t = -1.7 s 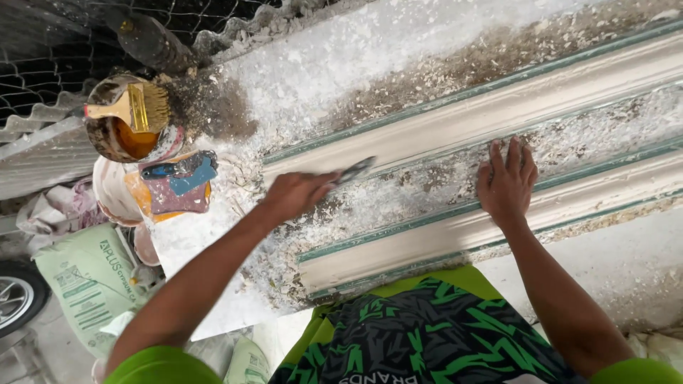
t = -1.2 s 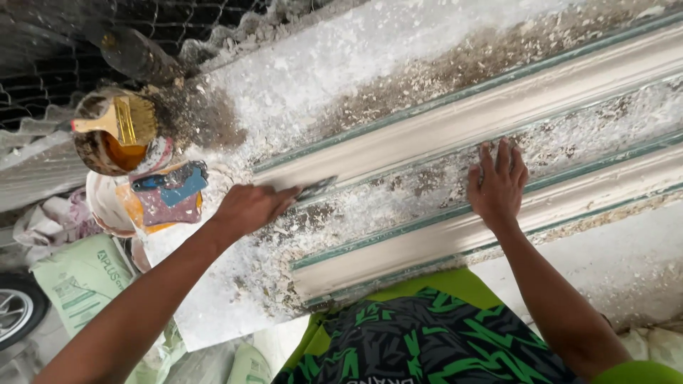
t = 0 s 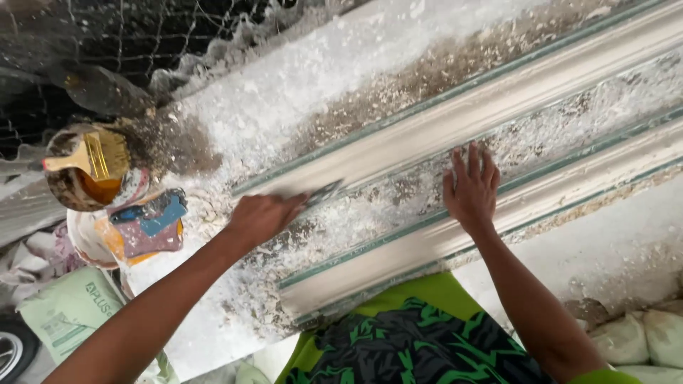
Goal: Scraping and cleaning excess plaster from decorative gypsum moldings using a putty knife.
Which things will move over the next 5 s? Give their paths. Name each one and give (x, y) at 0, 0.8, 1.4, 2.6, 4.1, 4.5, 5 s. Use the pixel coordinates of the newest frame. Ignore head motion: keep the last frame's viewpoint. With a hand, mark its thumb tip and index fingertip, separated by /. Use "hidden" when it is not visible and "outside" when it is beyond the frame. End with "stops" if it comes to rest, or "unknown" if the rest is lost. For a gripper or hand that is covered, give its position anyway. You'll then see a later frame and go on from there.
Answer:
metal putty knife: (318, 194) (342, 180) (318, 190) (365, 187) (542, 116) (506, 117) (492, 131)
left hand: (302, 213)/(305, 196) (327, 197)/(332, 181) (303, 206)/(307, 192) (342, 205)/(363, 184) (526, 126)/(524, 128) (497, 129)/(501, 116) (484, 143)/(483, 131)
right hand: (448, 172)/(456, 150) (440, 170)/(461, 145) (437, 171)/(455, 148) (580, 131)/(584, 129) (577, 121)/(589, 97) stops

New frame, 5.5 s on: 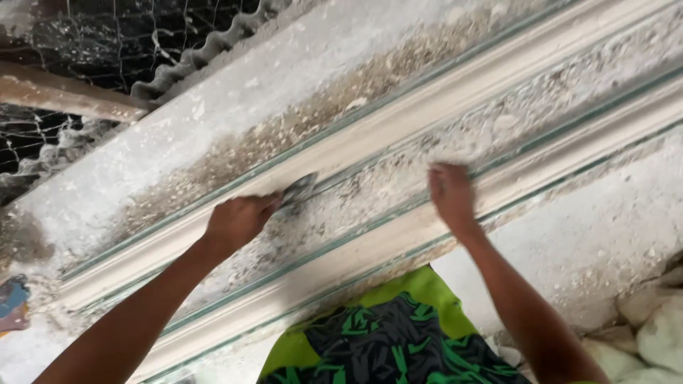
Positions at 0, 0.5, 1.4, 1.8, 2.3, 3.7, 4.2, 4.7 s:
metal putty knife: (292, 193) (345, 170) (443, 135) (323, 181) (352, 170) (370, 184) (414, 161) (562, 88)
left hand: (282, 199)/(289, 185) (325, 190)/(336, 174) (424, 152)/(425, 147) (319, 198)/(316, 191) (340, 188)/(331, 181) (341, 201)/(363, 183) (388, 183)/(402, 163) (530, 118)/(532, 112)
right hand: (431, 175)/(434, 167) (503, 129)/(519, 102) (510, 121)/(522, 96) (504, 123)/(519, 99) (509, 121)/(523, 98) (582, 101)/(604, 74) (584, 104)/(596, 77) (587, 106)/(596, 81)

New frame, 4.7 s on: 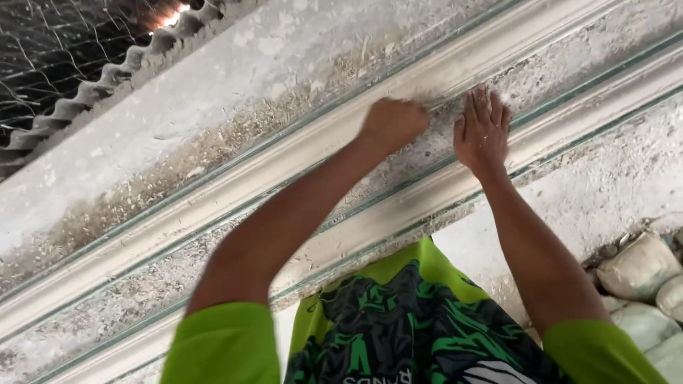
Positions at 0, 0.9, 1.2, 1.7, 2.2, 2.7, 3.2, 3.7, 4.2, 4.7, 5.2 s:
metal putty knife: (435, 105) (349, 161) (469, 92) (497, 83) (509, 76) (421, 101) (461, 86) (493, 70) (481, 73) (570, 49) (567, 61)
left hand: (411, 133)/(413, 127) (310, 184)/(336, 164) (451, 118)/(457, 103) (465, 99)/(475, 83) (490, 100)/(490, 93) (411, 118)/(411, 99) (450, 99)/(445, 93) (480, 83)/(475, 80) (457, 93)/(466, 76) (542, 69)/(552, 52) (537, 79)/(551, 59)
right hand: (461, 121)/(469, 97) (455, 115)/(471, 90) (445, 130)/(456, 101) (570, 66)/(594, 36) (567, 68)/(589, 36) (560, 69)/(585, 37) (560, 69)/(583, 38) (556, 73)/(572, 49) (557, 71)/(574, 43) (591, 72)/(599, 52) outside

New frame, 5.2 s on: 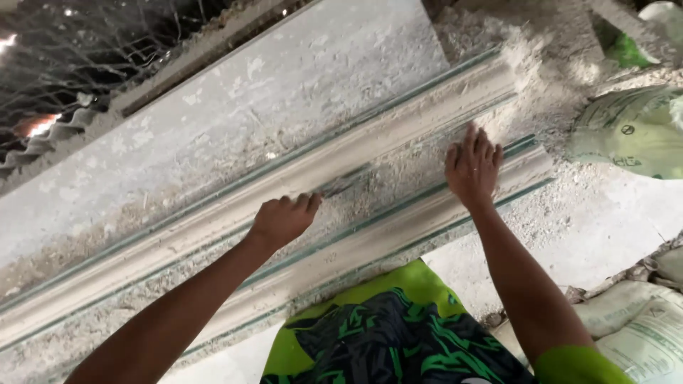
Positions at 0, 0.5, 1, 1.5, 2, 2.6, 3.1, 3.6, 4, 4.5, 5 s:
metal putty knife: (335, 187) (364, 166) (352, 169) (378, 152) (366, 156) (358, 161) (367, 158) (357, 157) (368, 158) (374, 150) (379, 142)
left hand: (310, 203)/(320, 185) (335, 188)/(347, 168) (337, 185)/(343, 167) (363, 166)/(356, 160) (352, 171)/(354, 157) (346, 171)/(346, 165) (350, 173)/(350, 167) (346, 171)/(347, 161) (352, 171)/(354, 159) (357, 170)/(362, 155) (369, 157)/(373, 145)

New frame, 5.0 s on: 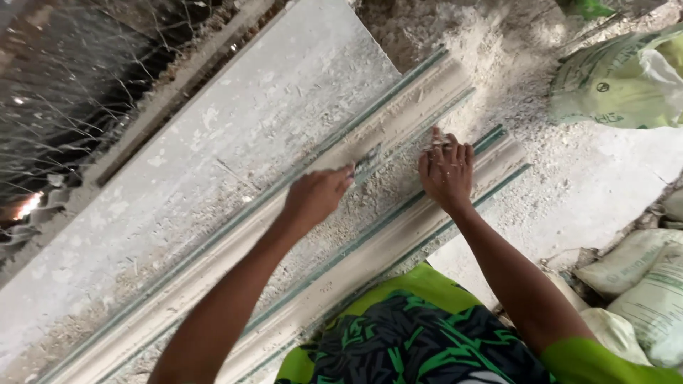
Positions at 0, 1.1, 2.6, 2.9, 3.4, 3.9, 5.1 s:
metal putty knife: (361, 166) (373, 172) (385, 151) (406, 147) (412, 136) (397, 142) (267, 272)
left hand: (354, 184)/(356, 170) (356, 188)/(361, 174) (365, 174)/(367, 169) (388, 153)/(387, 160) (394, 150)/(400, 140) (399, 129)/(402, 120) (268, 303)/(256, 276)
right hand: (426, 157)/(438, 128) (418, 163)/(430, 138) (417, 163)/(430, 137) (418, 165)/(430, 139) (416, 166)/(429, 140) (411, 160)/(422, 137) (429, 138)/(440, 122)

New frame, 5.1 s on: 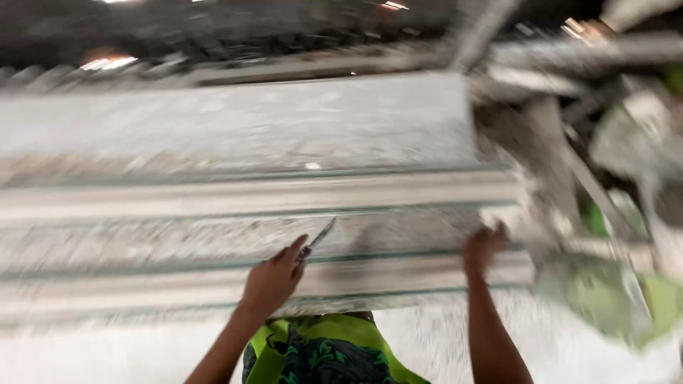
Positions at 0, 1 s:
metal putty knife: (317, 239) outside
left hand: (301, 265)/(305, 237) outside
right hand: (487, 226)/(499, 220) outside

